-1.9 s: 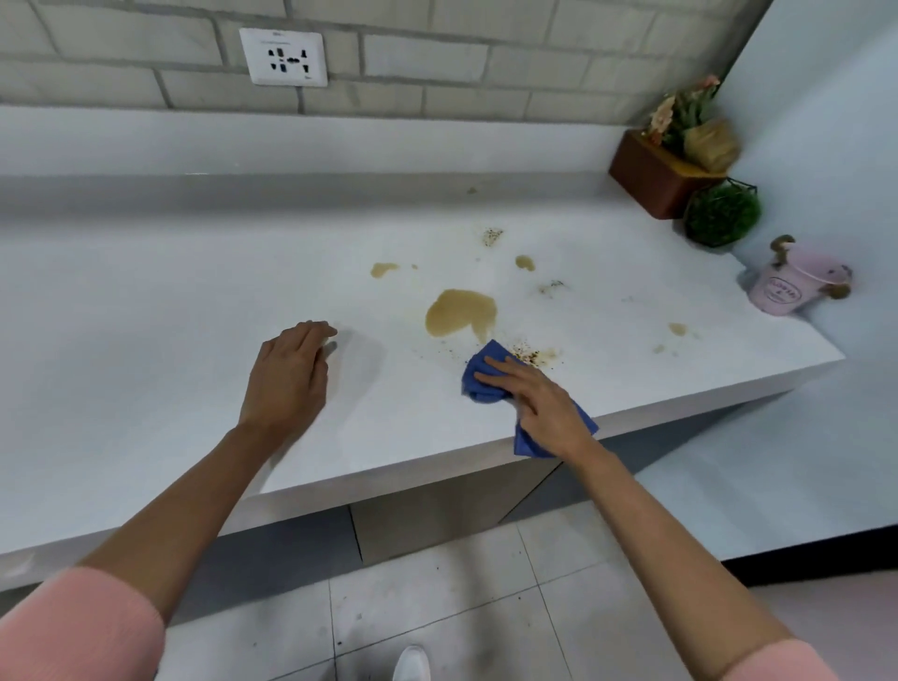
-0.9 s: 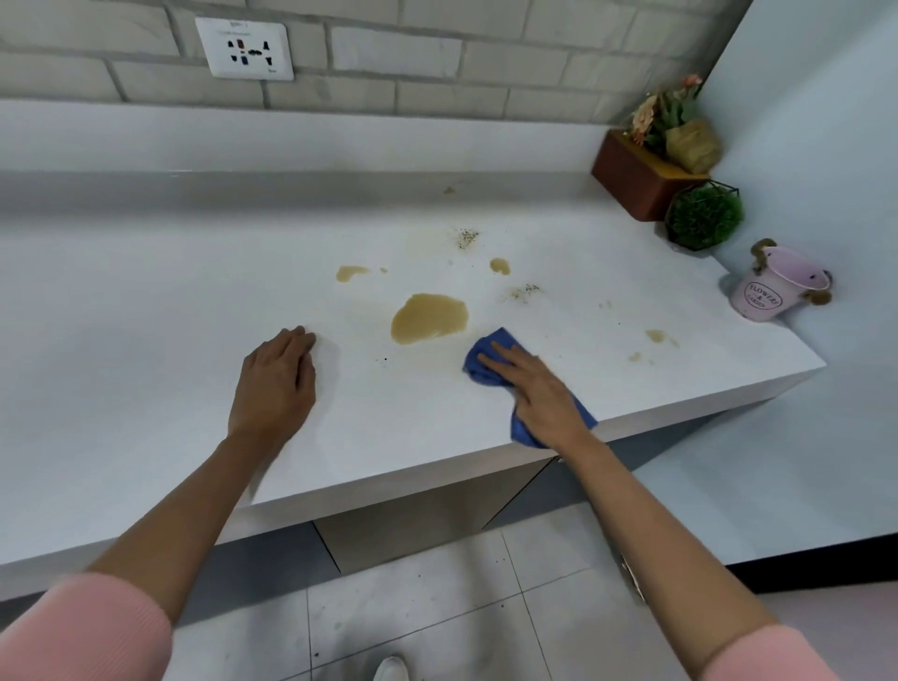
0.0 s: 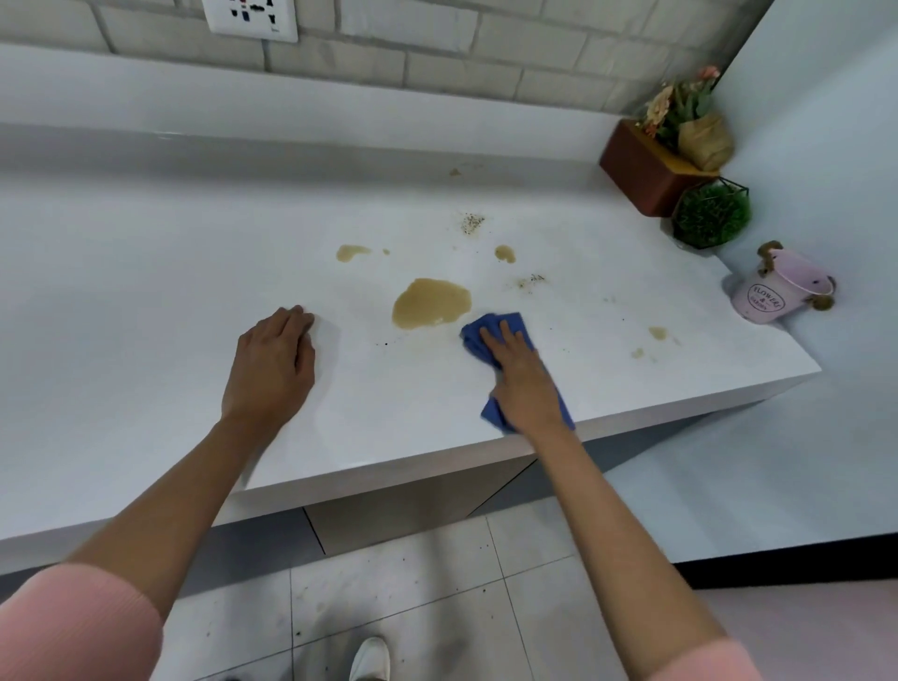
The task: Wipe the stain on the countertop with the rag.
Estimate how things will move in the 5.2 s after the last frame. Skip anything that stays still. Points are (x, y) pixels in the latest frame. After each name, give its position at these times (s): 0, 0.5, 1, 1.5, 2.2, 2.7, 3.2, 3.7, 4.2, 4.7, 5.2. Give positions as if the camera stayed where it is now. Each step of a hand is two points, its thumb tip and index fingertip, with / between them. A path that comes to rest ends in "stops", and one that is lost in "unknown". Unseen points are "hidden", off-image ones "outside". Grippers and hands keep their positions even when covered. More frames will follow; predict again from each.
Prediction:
blue cleaning rag: (505, 359) (527, 373) (486, 348) (458, 343) (466, 295) (468, 315) (448, 306) (393, 298) (344, 281) (388, 251) (396, 356)
right hand: (508, 373)/(493, 320) (531, 393)/(513, 341) (485, 364)/(470, 314) (470, 358)/(445, 313) (461, 306)/(454, 260) (473, 328)/(450, 286) (456, 316)/(429, 281) (411, 304)/(371, 286) (366, 290)/(317, 268) (396, 267)/(368, 234) (416, 359)/(368, 350)

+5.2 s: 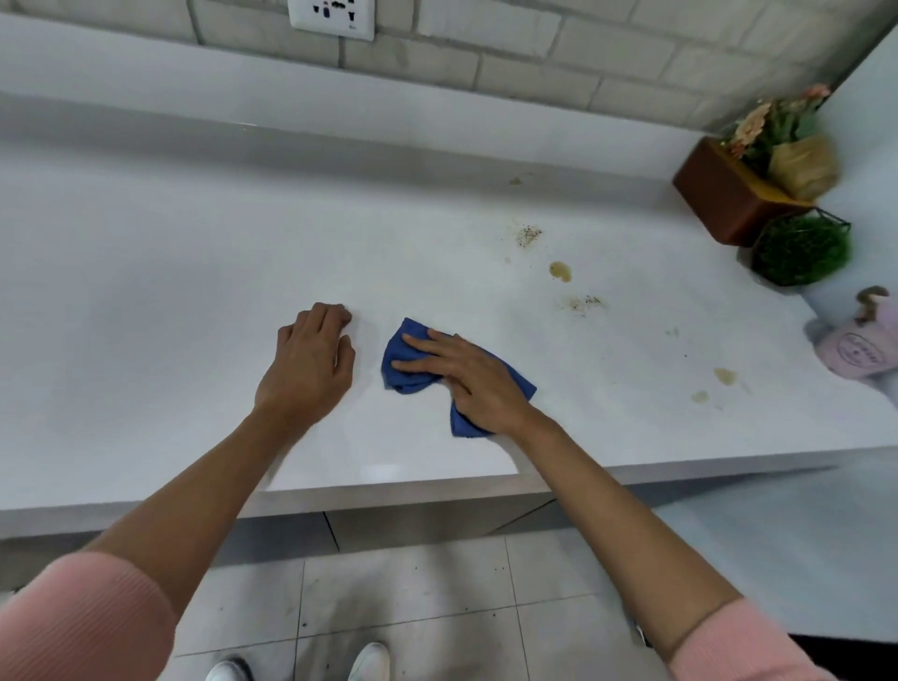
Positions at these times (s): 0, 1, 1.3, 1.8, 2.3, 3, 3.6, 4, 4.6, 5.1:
blue cleaning rag: (434, 368) (622, 448) (655, 397) (513, 430) (603, 428) (719, 388) (701, 379) (590, 333) (605, 295) (609, 271)
left hand: (338, 341)/(346, 323) (348, 337)/(355, 322) (426, 322)/(437, 303) (420, 319)/(434, 307) (422, 319)/(432, 308) (477, 269)/(476, 265) (456, 244)/(461, 236) stops
right hand: (454, 374)/(405, 359) (655, 464)/(590, 430) (670, 415)/(651, 367) (528, 446)/(484, 410) (642, 446)/(581, 404) (710, 396)/(727, 362) (701, 396)/(710, 353) (592, 354)/(585, 305) (600, 306)/(608, 263) (601, 283)/(613, 245)

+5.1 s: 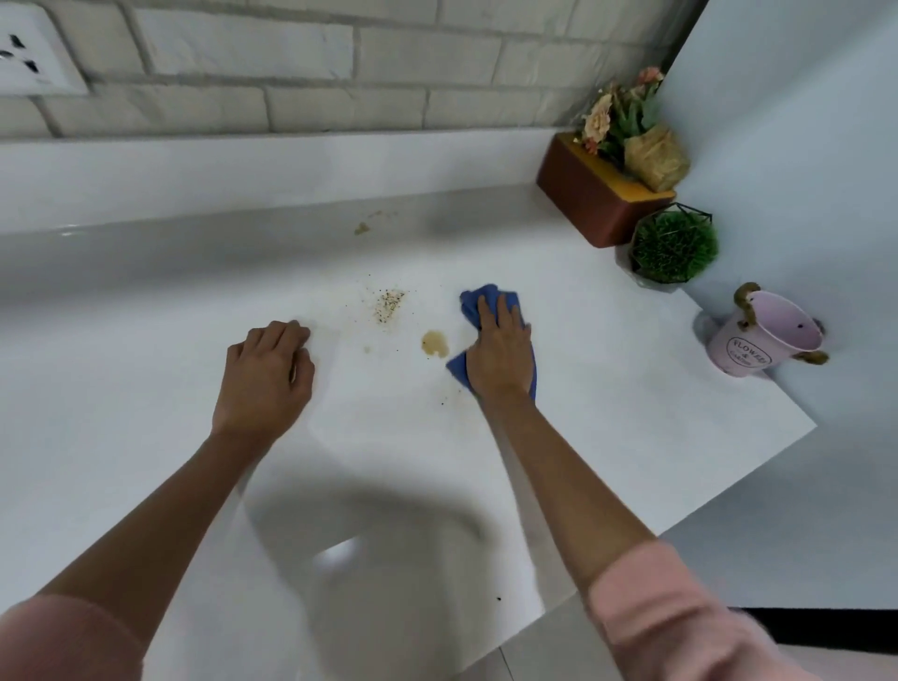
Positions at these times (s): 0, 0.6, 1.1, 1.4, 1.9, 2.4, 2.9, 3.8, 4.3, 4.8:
blue cleaning rag: (491, 326) (478, 313) (460, 331) (551, 387) (454, 383) (424, 349) (418, 328) (398, 304) (426, 294) (388, 301)
right hand: (485, 342)/(488, 294) (458, 326)/(479, 280) (449, 348)/(456, 294) (550, 406)/(551, 349) (469, 406)/(438, 352) (429, 370)/(399, 316) (425, 348)/(395, 296) (405, 324)/(374, 278) (429, 312)/(414, 268) (397, 313)/(362, 276)

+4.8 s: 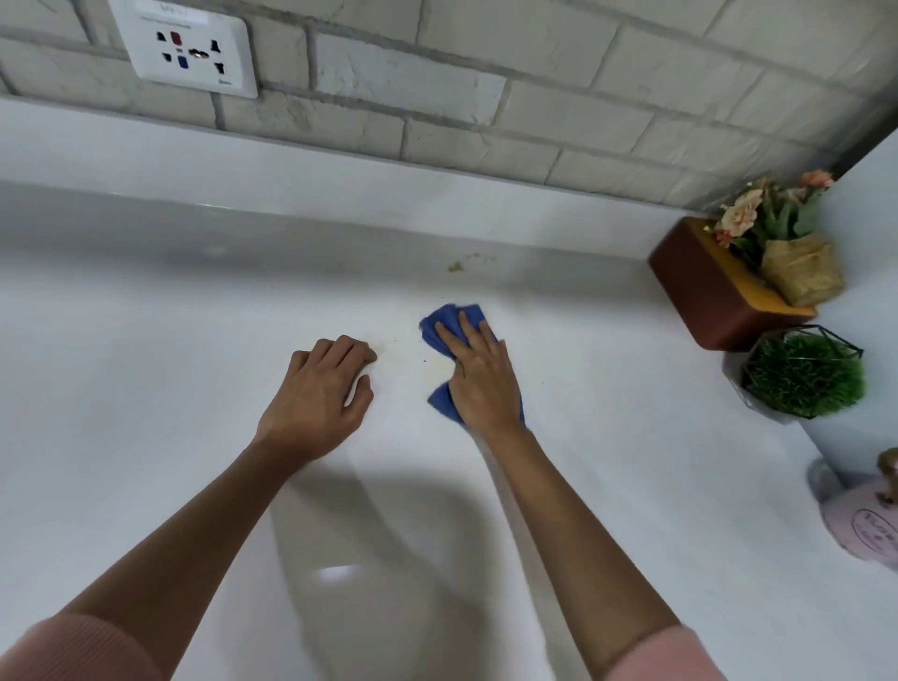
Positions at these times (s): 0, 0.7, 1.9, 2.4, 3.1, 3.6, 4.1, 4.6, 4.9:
blue cleaning rag: (463, 350) (476, 416) (585, 422) (424, 349) (423, 256) (554, 266) (392, 247) (371, 300) (413, 402)
left hand: (363, 380)/(370, 363) (363, 379)/(369, 364) (364, 378)/(359, 358) (361, 380)/(352, 366) (361, 378)/(355, 368) (361, 379)/(356, 370) (360, 376)/(357, 373) (354, 374)/(352, 366) (323, 375)/(335, 356)
right hand: (468, 364)/(445, 318) (484, 436)/(454, 387) (576, 448)/(576, 385) (434, 372)/(407, 321) (410, 273)/(406, 226) (542, 284)/(541, 244) (382, 259)/(377, 222) (401, 301)/(357, 296) (443, 394)/(388, 401)

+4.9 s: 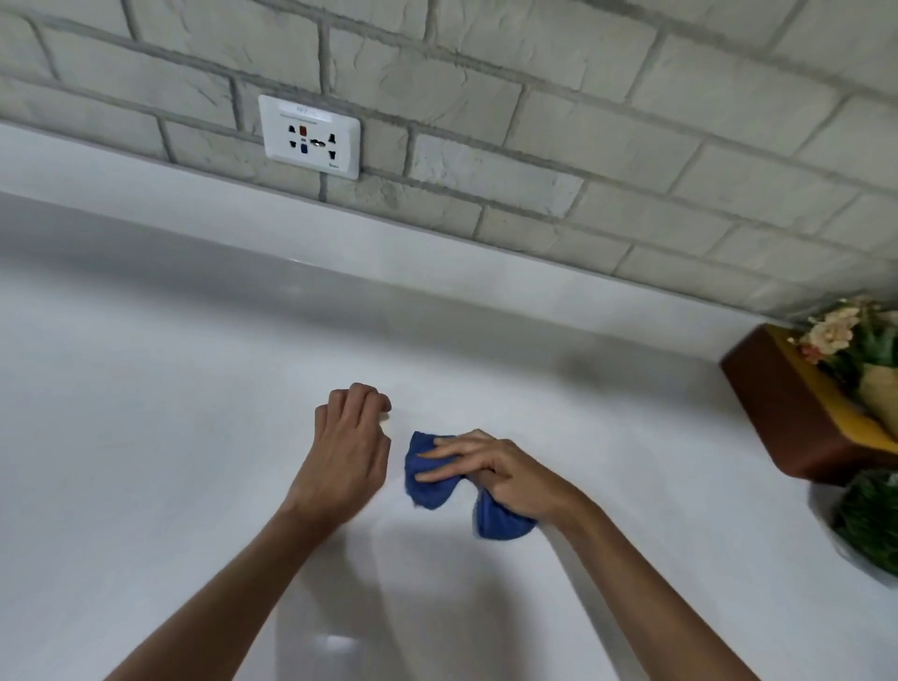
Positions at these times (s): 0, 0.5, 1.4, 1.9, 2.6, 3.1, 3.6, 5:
blue cleaning rag: (450, 480) (456, 315) (453, 304) (461, 360) (439, 321) (533, 362) (448, 375) outside
left hand: (367, 438)/(382, 420) (371, 439)/(386, 422) (378, 432)/(391, 421) (380, 431)/(390, 419) (382, 430)/(390, 418) (382, 428)/(390, 417) (381, 425)/(388, 414) outside/(189, 654)
right hand: (483, 477)/(425, 475) (465, 335)/(438, 300) (457, 324)/(434, 284) (476, 349)/(436, 350) (456, 323)/(419, 304) (541, 352)/(502, 338) (466, 383)/(423, 355) outside/(408, 675)

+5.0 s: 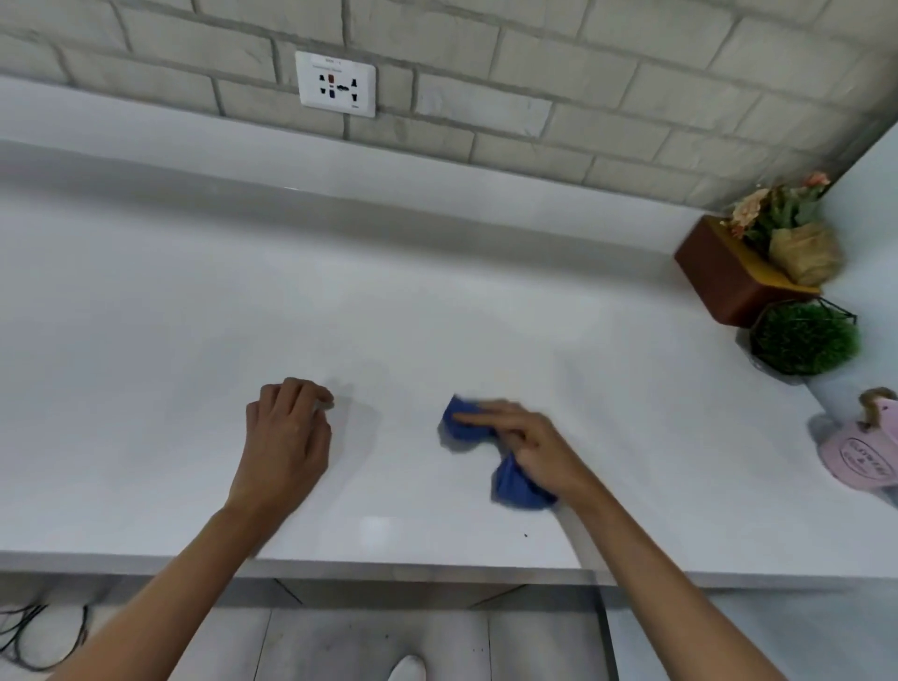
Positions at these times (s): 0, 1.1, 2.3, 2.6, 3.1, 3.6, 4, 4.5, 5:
blue cleaning rag: (485, 442) (456, 398) (424, 520) (633, 476) (533, 455) (400, 499) (356, 555) outside (501, 554)
left hand: (311, 424)/(326, 407) (318, 417)/(326, 409) (217, 500)/(237, 481) (215, 503)/(234, 484) (235, 491)/(240, 479) (252, 506)/(257, 472) (251, 513)/(258, 467) (230, 547)/(250, 523) (230, 570)/(245, 536)
right hand: (509, 435)/(461, 415) (486, 398)/(438, 391) (452, 529)/(403, 480) (659, 495)/(645, 432) (544, 469)/(523, 418) (418, 508)/(374, 461) (408, 570)/(335, 517) (372, 665)/(282, 655) (530, 585)/(490, 512)

